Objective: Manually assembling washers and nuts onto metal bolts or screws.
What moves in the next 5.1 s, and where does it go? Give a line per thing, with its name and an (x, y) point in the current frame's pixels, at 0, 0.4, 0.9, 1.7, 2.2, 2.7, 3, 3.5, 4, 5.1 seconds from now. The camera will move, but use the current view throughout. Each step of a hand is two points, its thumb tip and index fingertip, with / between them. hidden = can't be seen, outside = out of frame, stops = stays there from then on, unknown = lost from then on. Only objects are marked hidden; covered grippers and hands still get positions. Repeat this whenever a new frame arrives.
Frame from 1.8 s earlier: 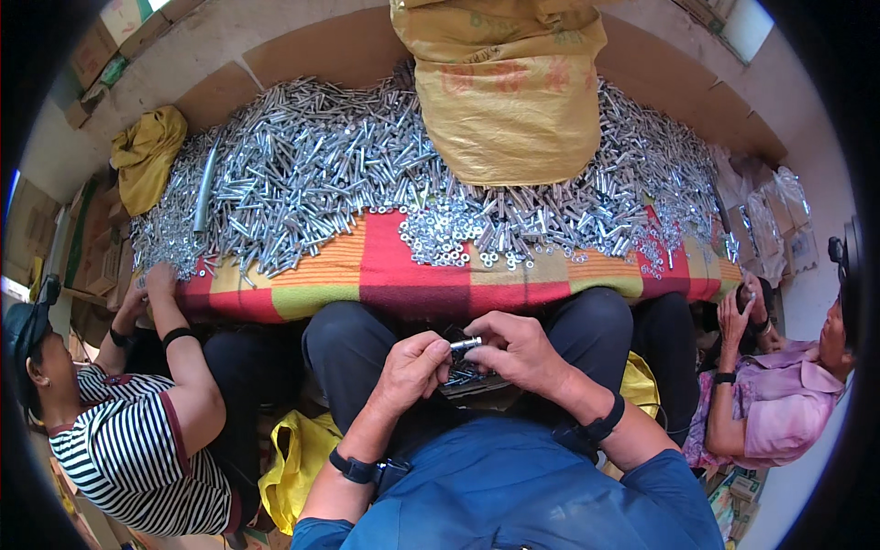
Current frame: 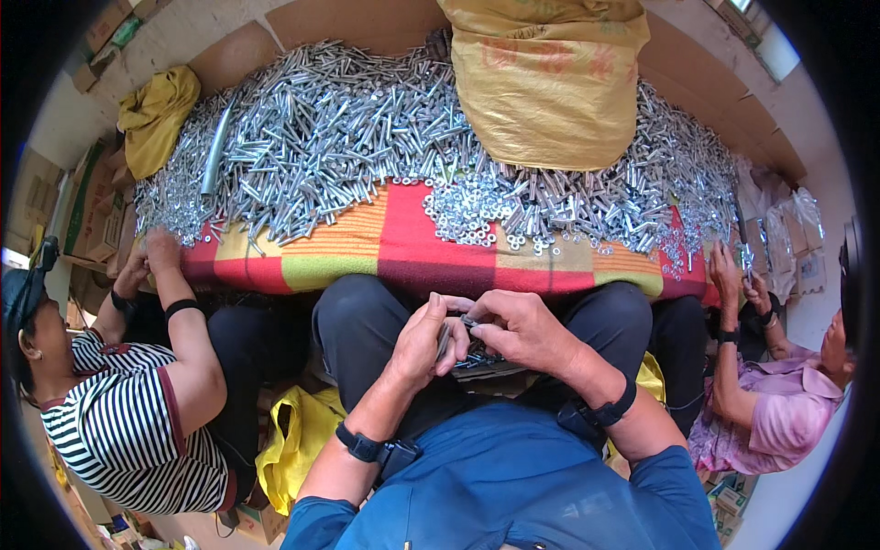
silver sleeve anchor bolt: (467, 323) (465, 338) (466, 357) (482, 324) (481, 321) stops
left hand: (431, 290)/(473, 309) (456, 301)/(489, 321) (467, 313)/(486, 340) (462, 314)/(467, 342) (460, 312)/(466, 339) unknown
right hand: (481, 330)/(478, 324) (476, 337)/(471, 329) (481, 351)/(476, 344) (524, 274)/(529, 271) (560, 237)/(564, 237) (566, 252)/(568, 249) (557, 253)/(564, 250) (555, 248)/(556, 245) (498, 304)/(492, 300) (500, 313)/(494, 308)

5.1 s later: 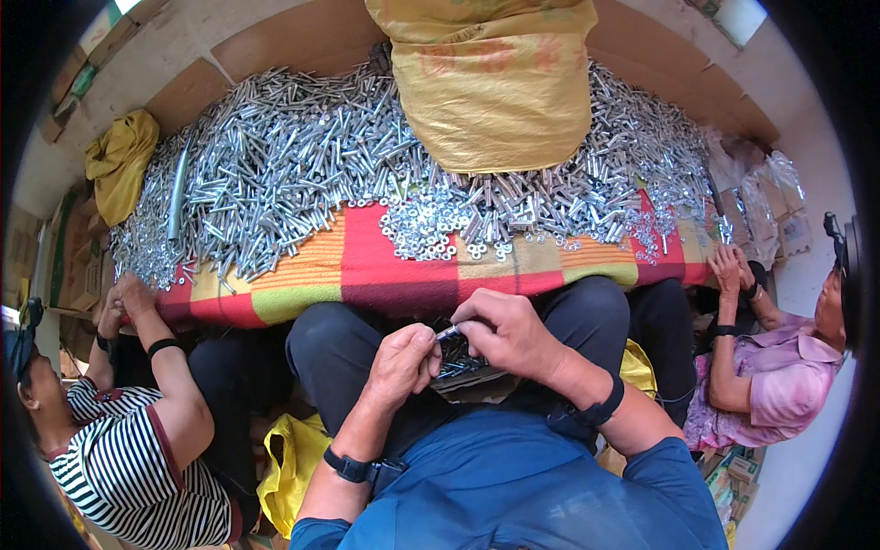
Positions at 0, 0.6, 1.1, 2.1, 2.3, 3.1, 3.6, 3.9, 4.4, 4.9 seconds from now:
silver sleeve anchor bolt: hidden hidden hidden hidden hidden hidden (503, 245) (445, 327) (437, 347) (444, 340)
left hand: (426, 327)/(437, 352) (427, 325)/(437, 349) (428, 326)/(438, 350) (436, 330)/(439, 354) (435, 330)/(439, 354) (428, 323)/(445, 344) (416, 317)/(442, 335) (400, 309)/(440, 328) (421, 318)/(456, 338) (428, 321)/(456, 348)
right hand: (466, 325)/(460, 322) (501, 254)/(506, 248) (469, 325)/(461, 316) (466, 342)/(472, 332) (466, 352)/(466, 330) (503, 238)/(515, 237) (514, 250)/(510, 247) (465, 316)/(457, 320) (444, 335)/(445, 332) (431, 365)/(428, 364)

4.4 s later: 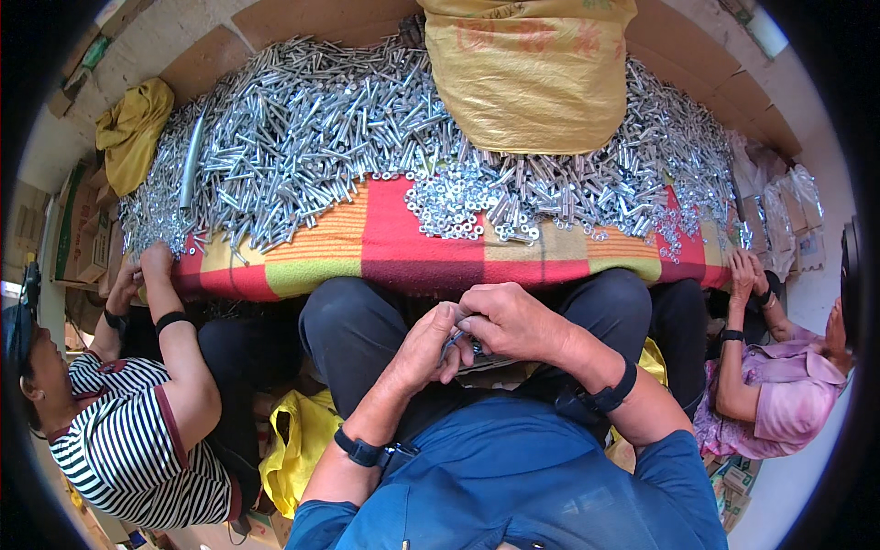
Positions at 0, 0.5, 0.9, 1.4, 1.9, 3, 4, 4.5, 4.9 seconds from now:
silver sleeve anchor bolt: (458, 330) (465, 323) (471, 318) (473, 315) hidden (472, 317) stops
flat metal washer: hidden hidden hidden hidden hidden (564, 251) (514, 284) (479, 306) (481, 312)
left hand: (443, 299)/(476, 322) (450, 302)/(476, 331) (454, 307)/(463, 340) (452, 310)/(459, 336) unknown
right hand: (466, 318)/(467, 314) (450, 348)/(447, 347) (486, 307)/(479, 309) (530, 232)/(535, 232) (566, 244)/(568, 243) (579, 239)/(580, 239) (566, 249)/(567, 244) (488, 304)/(483, 300) (492, 298)/(483, 304)

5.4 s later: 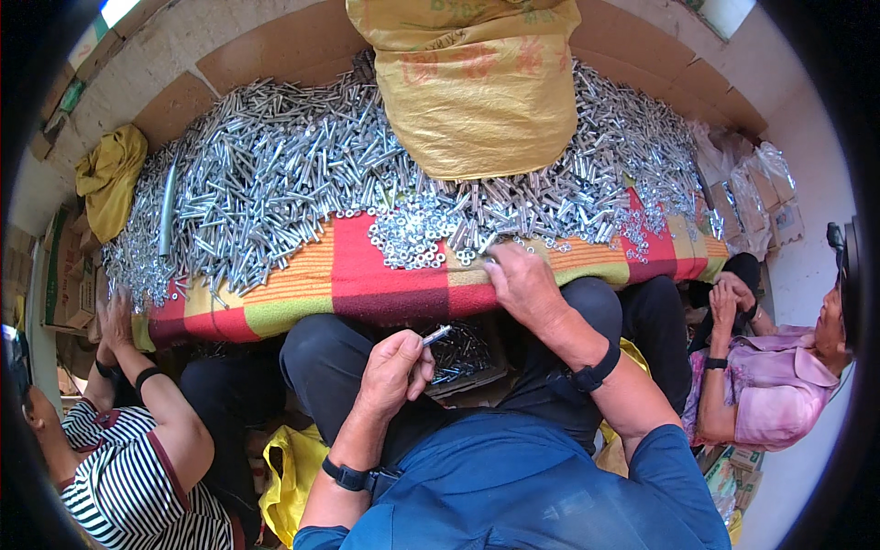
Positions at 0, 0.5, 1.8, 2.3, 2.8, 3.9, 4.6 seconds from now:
silver sleeve anchor bolt: hidden hidden hidden hidden hidden (439, 322) (422, 346)
right hand: (490, 265)/(495, 259) (489, 262)/(494, 252) (454, 327)/(461, 330) (455, 349)/(460, 334) (489, 271)/(494, 261) (445, 318)/(432, 307) (430, 337)/(426, 329)

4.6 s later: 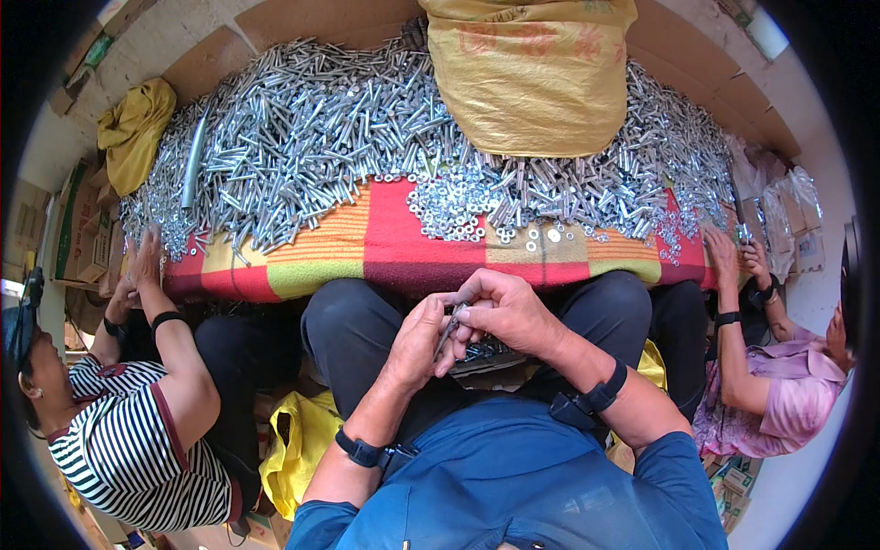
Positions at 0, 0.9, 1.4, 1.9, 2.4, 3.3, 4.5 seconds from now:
silver sleeve anchor bolt: (452, 322) (470, 315) (475, 314) (474, 313) (473, 313) (469, 307) (465, 308)
left hand: (430, 291)/(468, 302) (448, 309)/(460, 342) (453, 312)/(460, 339) unknown
right hand: (462, 313)/(459, 305) (483, 313)/(478, 306) (562, 239)/(564, 235) (563, 234)/(561, 231) (560, 237)/(557, 235) (493, 291)/(492, 287) (499, 241)/(516, 241)

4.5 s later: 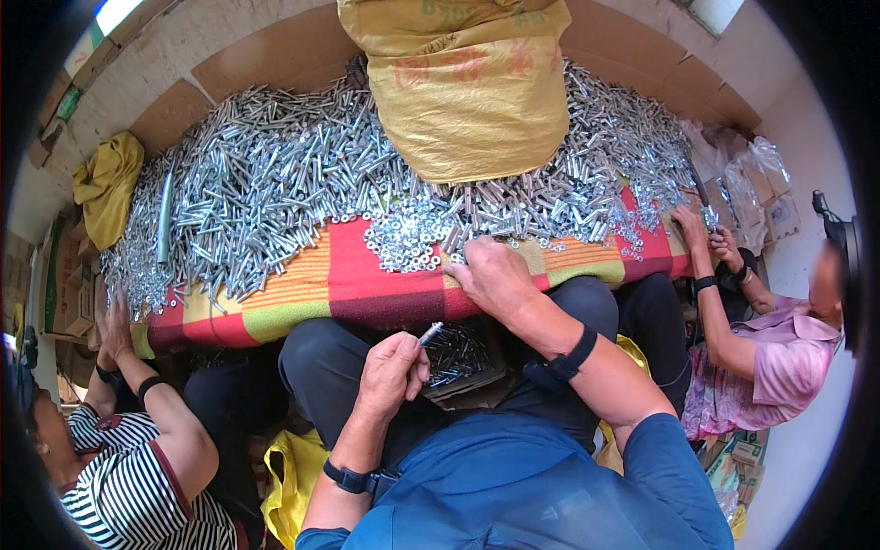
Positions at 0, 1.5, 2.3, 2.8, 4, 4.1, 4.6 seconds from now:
right hand: (457, 266)/(474, 264) (443, 329)/(454, 335) (446, 335)/(446, 335) (444, 331)/(452, 340) (446, 334)/(455, 340) (445, 334)/(454, 332) (445, 342)/(454, 348)

